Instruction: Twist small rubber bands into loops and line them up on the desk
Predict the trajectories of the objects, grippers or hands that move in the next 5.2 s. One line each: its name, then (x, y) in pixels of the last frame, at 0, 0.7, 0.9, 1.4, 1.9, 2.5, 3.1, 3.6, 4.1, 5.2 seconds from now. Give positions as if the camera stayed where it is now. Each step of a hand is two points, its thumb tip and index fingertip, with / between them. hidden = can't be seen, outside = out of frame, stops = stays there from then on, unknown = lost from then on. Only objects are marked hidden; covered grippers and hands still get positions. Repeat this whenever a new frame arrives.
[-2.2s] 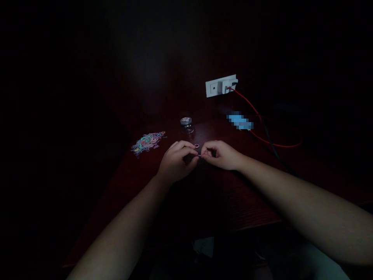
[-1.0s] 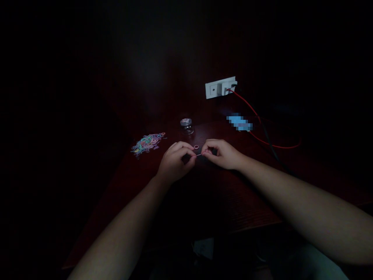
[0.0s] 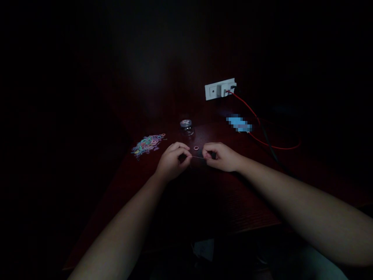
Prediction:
right hand: (208, 161)/(210, 161) (208, 161)/(211, 161) (209, 161)/(211, 161) (201, 161)/(198, 156) (205, 153)/(204, 154) (203, 157)/(202, 159) stops

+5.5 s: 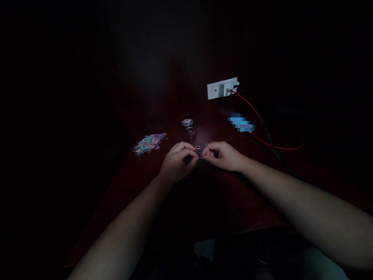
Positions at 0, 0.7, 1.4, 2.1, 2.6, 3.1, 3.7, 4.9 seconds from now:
right hand: (204, 158)/(203, 159) (205, 158)/(207, 158) (205, 157)/(204, 159) (205, 157)/(206, 159) (206, 157)/(206, 159) (204, 159)/(203, 158) (205, 156)/(205, 158) (208, 153)/(210, 155)

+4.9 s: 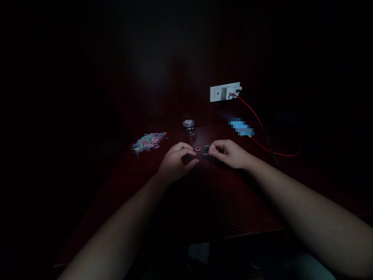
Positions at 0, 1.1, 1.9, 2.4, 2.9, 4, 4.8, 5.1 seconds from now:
small pink rubber band: (206, 154) (202, 156) (219, 158) stops
left hand: (196, 161)/(197, 156) (195, 157)/(196, 157) (188, 155)/(189, 156) (189, 156)/(190, 157) (189, 157)/(191, 157) (161, 154)/(156, 151) (166, 151)/(155, 147) (164, 153)/(155, 147)
right hand: (209, 155)/(210, 157) (207, 154)/(209, 157) (222, 155)/(222, 157) (221, 157)/(220, 159) (220, 158)/(218, 161) (216, 156)/(221, 156) stops

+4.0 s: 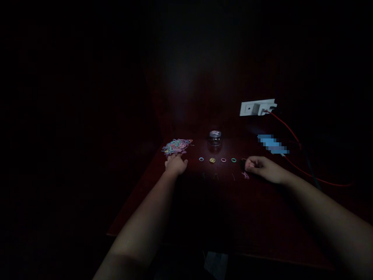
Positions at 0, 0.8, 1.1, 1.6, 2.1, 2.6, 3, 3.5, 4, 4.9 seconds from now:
small blue-purple rubber band: hidden hidden hidden (179, 149) (206, 155) (229, 165) (230, 168) stops
left hand: (187, 159)/(183, 156) (192, 157)/(182, 152) (190, 158)/(182, 151) (182, 152)/(181, 150) (206, 155)/(205, 153) (227, 168)/(227, 166) (227, 168)/(227, 164) stops
right hand: (244, 169)/(248, 171) (243, 168)/(248, 170) (242, 168)/(247, 170) (243, 169)/(247, 170) (238, 168)/(237, 166) (233, 167)/(228, 165) (232, 168)/(231, 169) (235, 169)/(233, 167) (236, 169)/(234, 170) (232, 175)/(229, 167)

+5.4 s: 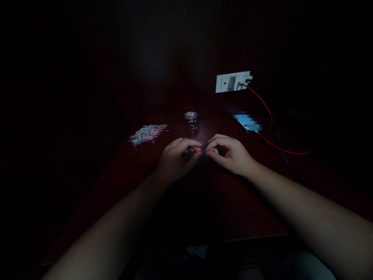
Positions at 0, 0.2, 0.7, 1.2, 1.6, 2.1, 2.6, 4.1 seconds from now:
left hand: (200, 153)/(201, 146) (201, 153)/(201, 147) (202, 156)/(201, 148) (202, 157)/(203, 154) (200, 155)/(201, 152) (200, 154)/(201, 154) stops

